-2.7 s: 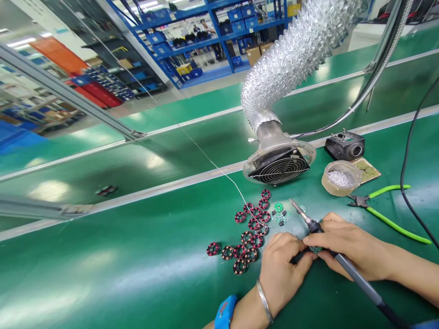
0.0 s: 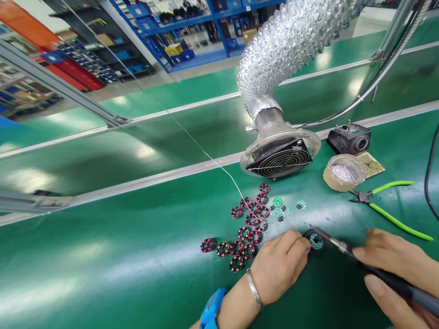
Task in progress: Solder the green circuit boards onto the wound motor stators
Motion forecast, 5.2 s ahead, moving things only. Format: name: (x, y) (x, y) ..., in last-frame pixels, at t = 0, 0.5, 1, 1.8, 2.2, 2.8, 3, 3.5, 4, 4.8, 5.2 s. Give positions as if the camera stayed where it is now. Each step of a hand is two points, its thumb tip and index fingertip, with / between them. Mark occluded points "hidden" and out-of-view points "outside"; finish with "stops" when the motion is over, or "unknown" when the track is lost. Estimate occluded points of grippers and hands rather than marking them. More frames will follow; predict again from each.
soldering iron: hidden (341, 255) (340, 264) (382, 267) (381, 266) (383, 250) (365, 250) (340, 251) (342, 260) (378, 267) (377, 266)
left hand: (307, 250)/(310, 249) (309, 253)/(314, 255) (302, 248)/(305, 257) (305, 250)/(307, 257) (305, 249)/(307, 256) (309, 256)/(308, 249) (318, 254)/(313, 241) (312, 254)/(315, 257) (306, 250)/(308, 259) stops

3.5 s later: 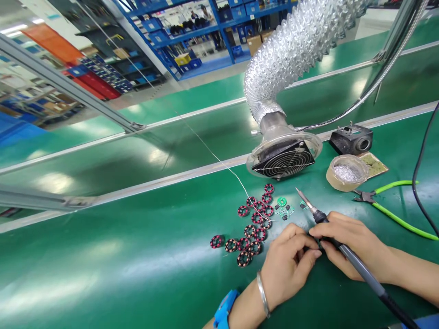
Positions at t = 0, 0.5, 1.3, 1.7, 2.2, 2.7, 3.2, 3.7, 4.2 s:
soldering iron: (342, 247) (343, 255) (377, 260) (376, 260) (377, 248) (351, 247) (347, 248) (350, 239) (349, 238)
stator with green circuit board: (319, 243) (315, 238) (319, 240) (319, 240) (319, 240) (324, 240) (319, 242) (320, 242) (331, 286)
left hand: (315, 251)/(318, 254) (309, 247)/(311, 256) (307, 251)/(312, 256) (308, 250)/(311, 257) (307, 249)/(311, 257) (313, 249)/(315, 245) (311, 247)/(313, 240) (323, 255)/(328, 254) (329, 298)/(334, 286)
right hand: (326, 240)/(311, 237) (330, 247)/(313, 247) (363, 261)/(346, 257) (364, 260)/(347, 257) (366, 248)/(349, 236) (332, 244)/(320, 239) (328, 244)/(316, 237) (333, 239)/(320, 230) (332, 233)/(319, 227)

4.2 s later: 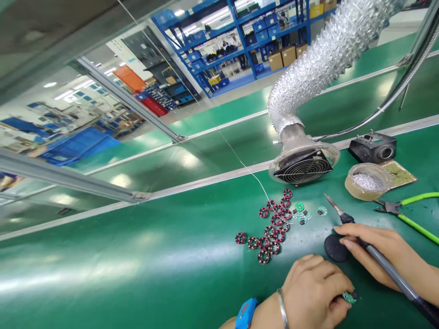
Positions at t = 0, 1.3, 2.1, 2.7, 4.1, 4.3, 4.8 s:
soldering iron: (369, 247) (368, 250) (368, 247) (365, 245) (395, 250) (398, 241) (381, 239)
red wound motor stator: (284, 227) (320, 256) (336, 247) (322, 248) (339, 248) stops
round green circuit board: (322, 211) (322, 211) (322, 211) (322, 211) (322, 211) (322, 211) (332, 215)
left hand: (348, 309)/(354, 297) (328, 272)/(318, 253) (342, 262)/(343, 244) (337, 259)/(330, 245) (310, 236)/(322, 245) (308, 223)/(318, 225) (326, 216)/(326, 219)
right hand: (350, 241)/(337, 234) (349, 243)/(335, 236) (354, 240)/(339, 233) (354, 238)/(339, 232) (362, 243)/(362, 236) (362, 231)/(363, 219) (351, 227)/(348, 216)

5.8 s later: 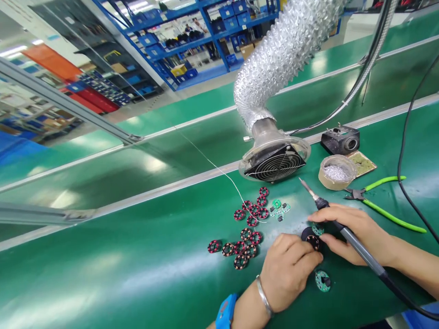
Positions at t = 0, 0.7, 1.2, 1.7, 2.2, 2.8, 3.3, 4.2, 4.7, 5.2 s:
soldering iron: (343, 230) (333, 250) (327, 252) (334, 249) (344, 253) (363, 279) (360, 278) (333, 252) (331, 259) (350, 258)
round green circuit board: (318, 228) (312, 247) (312, 247) (314, 246) stops
left hand: (314, 258)/(323, 259) (297, 246)/(302, 251) (299, 246)/(305, 251) (305, 247)/(308, 251) (300, 248)/(305, 252) (301, 249)/(306, 253) (301, 249)/(306, 252) (305, 254)/(307, 256) (303, 251)/(301, 257) (302, 251)/(305, 256)
right hand: (327, 236)/(313, 226) (322, 250)/(303, 245) (319, 250)/(296, 241) (323, 247)/(301, 238) (334, 251)/(311, 244) (351, 271)/(338, 271) (353, 269)/(336, 271) (319, 242)/(303, 237) (323, 252)/(301, 248) (336, 256)/(314, 239)

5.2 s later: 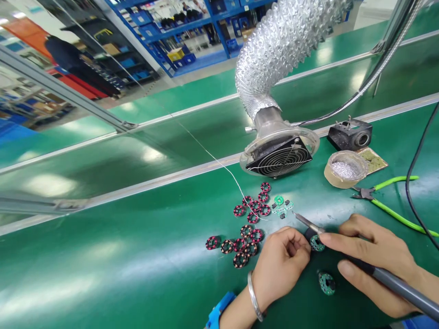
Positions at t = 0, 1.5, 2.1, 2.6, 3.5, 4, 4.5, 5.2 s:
soldering iron: (364, 265) (362, 246) (339, 251) (338, 259) (375, 260) (374, 261) (400, 213) (344, 255)
red wound motor stator: (317, 244) (321, 247) (316, 252) (315, 249) (313, 245) (312, 244) (313, 246) (322, 254)
round green circuit board: (317, 243) (321, 246) (316, 251) (315, 248) (313, 244) (312, 243) (313, 245) (322, 253)
left hand: (306, 250)/(308, 256) (315, 259)/(310, 245) (308, 253)/(306, 256) (309, 251)/(307, 258) (306, 251)/(309, 257) (305, 252)/(309, 258) (307, 250)/(308, 258) (309, 251)/(310, 256)
right hand: (346, 260)/(323, 242) (340, 236)/(323, 231) (324, 245)/(308, 244) (327, 252)/(308, 253) (355, 257)/(346, 265) (360, 251)/(352, 266) (386, 219)/(376, 203) (330, 249)/(315, 247)

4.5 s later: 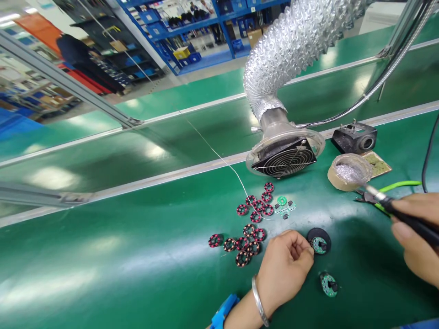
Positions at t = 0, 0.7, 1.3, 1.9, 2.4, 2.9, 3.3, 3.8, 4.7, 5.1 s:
soldering iron: (405, 218) (347, 257) (347, 253) (354, 248) (355, 251) (347, 242) (341, 236) (347, 246) (353, 247) (354, 244)
stator with green circuit board: (329, 285) (329, 285) (329, 285) (329, 285) (329, 285) (212, 192) (212, 149) (197, 157) stops
red wound motor stator: (319, 246) (336, 260) (329, 258) (337, 261) (336, 301) (202, 195) (208, 150) (191, 161) stops
round green circuit board: (319, 245) (336, 259) (330, 257) (338, 260) (336, 300) (202, 194) (208, 149) (191, 160) stops
red wound motor stator: (260, 235) (260, 235) (260, 235) (260, 235) (260, 235) (260, 235) (260, 235) (260, 235) (316, 243) (318, 243)
black round pad: (318, 241) (317, 239) (316, 239) (320, 241) (321, 243) (320, 244) (320, 242) (321, 244) (327, 247) (325, 242)
left hand: (309, 252)/(310, 259) (311, 252)/(312, 257) (313, 252)/(311, 245) (319, 268)/(315, 264) (343, 314)/(332, 275) (233, 186)/(219, 188) (220, 148)/(214, 146) (265, 254)/(261, 245) (313, 250)/(325, 238) (319, 254)/(325, 244)
right hand: (390, 222)/(381, 207) (333, 251)/(318, 248) (329, 249)/(318, 243) (337, 241)/(326, 239) (337, 242)/(325, 239) (337, 243)/(324, 238) (335, 242)/(322, 236) (334, 242)/(323, 239) (341, 237)/(326, 234) (338, 236)/(326, 234)

